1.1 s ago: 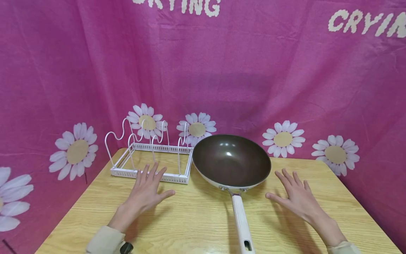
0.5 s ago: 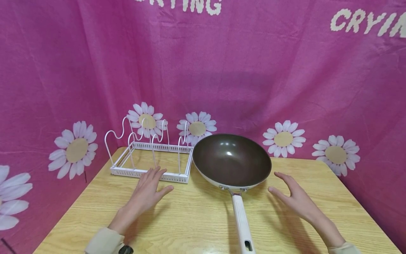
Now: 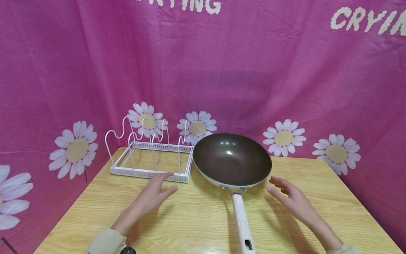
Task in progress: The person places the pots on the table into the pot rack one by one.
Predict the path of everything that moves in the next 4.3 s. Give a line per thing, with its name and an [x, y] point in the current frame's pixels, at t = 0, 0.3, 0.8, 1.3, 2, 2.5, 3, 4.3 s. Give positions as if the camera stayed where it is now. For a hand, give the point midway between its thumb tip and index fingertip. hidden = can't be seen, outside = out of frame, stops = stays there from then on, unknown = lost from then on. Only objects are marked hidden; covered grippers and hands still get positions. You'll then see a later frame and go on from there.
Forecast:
left hand: [179, 177] [185, 181] [194, 185] [203, 190] [215, 200] [225, 208] [234, 213] [245, 224]
right hand: [269, 179] [267, 181] [261, 182] [256, 187] [252, 192] [249, 194] [247, 194] [238, 194]

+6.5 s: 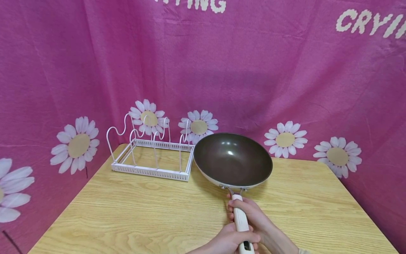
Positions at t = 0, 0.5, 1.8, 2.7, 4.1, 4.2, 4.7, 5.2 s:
white wok with dark interior and white handle: [233, 165] [233, 165] [235, 164] [235, 153] [231, 133] [230, 131] [227, 122] [226, 115]
left hand: [256, 231] [254, 230] [253, 232] [248, 228] [244, 219] [243, 218] [238, 207] [227, 210]
right hand: [229, 196] [228, 198] [228, 200] [227, 194] [222, 182] [221, 181] [218, 176] [211, 175]

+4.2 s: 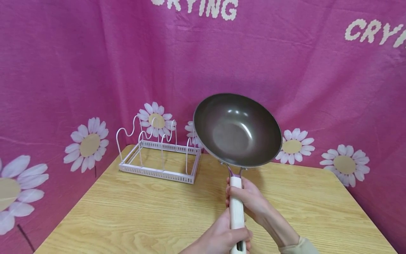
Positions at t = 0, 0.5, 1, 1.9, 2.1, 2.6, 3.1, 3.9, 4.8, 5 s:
white wok with dark interior and white handle: [238, 135] [235, 127] [234, 119] [228, 108] [227, 106] [222, 101] [213, 100] [196, 96] [174, 91] [174, 93]
left hand: [250, 222] [245, 211] [234, 214] [217, 205] [215, 203] [211, 199] [205, 197] [196, 200] [186, 203] [183, 202]
right hand: [228, 185] [225, 180] [218, 178] [210, 175] [208, 173] [205, 168] [197, 166] [185, 168] [171, 172] [169, 172]

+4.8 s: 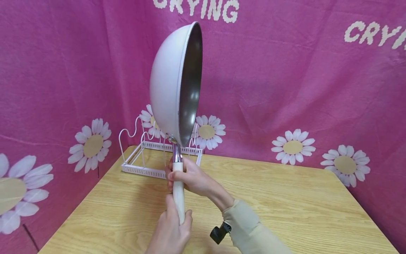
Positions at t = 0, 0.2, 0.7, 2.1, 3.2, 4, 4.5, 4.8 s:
white wok with dark interior and white handle: [176, 92] [177, 94] [176, 100] [176, 113] [181, 128] [183, 136] [186, 140] [186, 140]
left hand: [189, 202] [186, 201] [185, 203] [185, 211] [185, 216] stops
right hand: [174, 172] [172, 172] [171, 173] [172, 180] [175, 186] [177, 189] stops

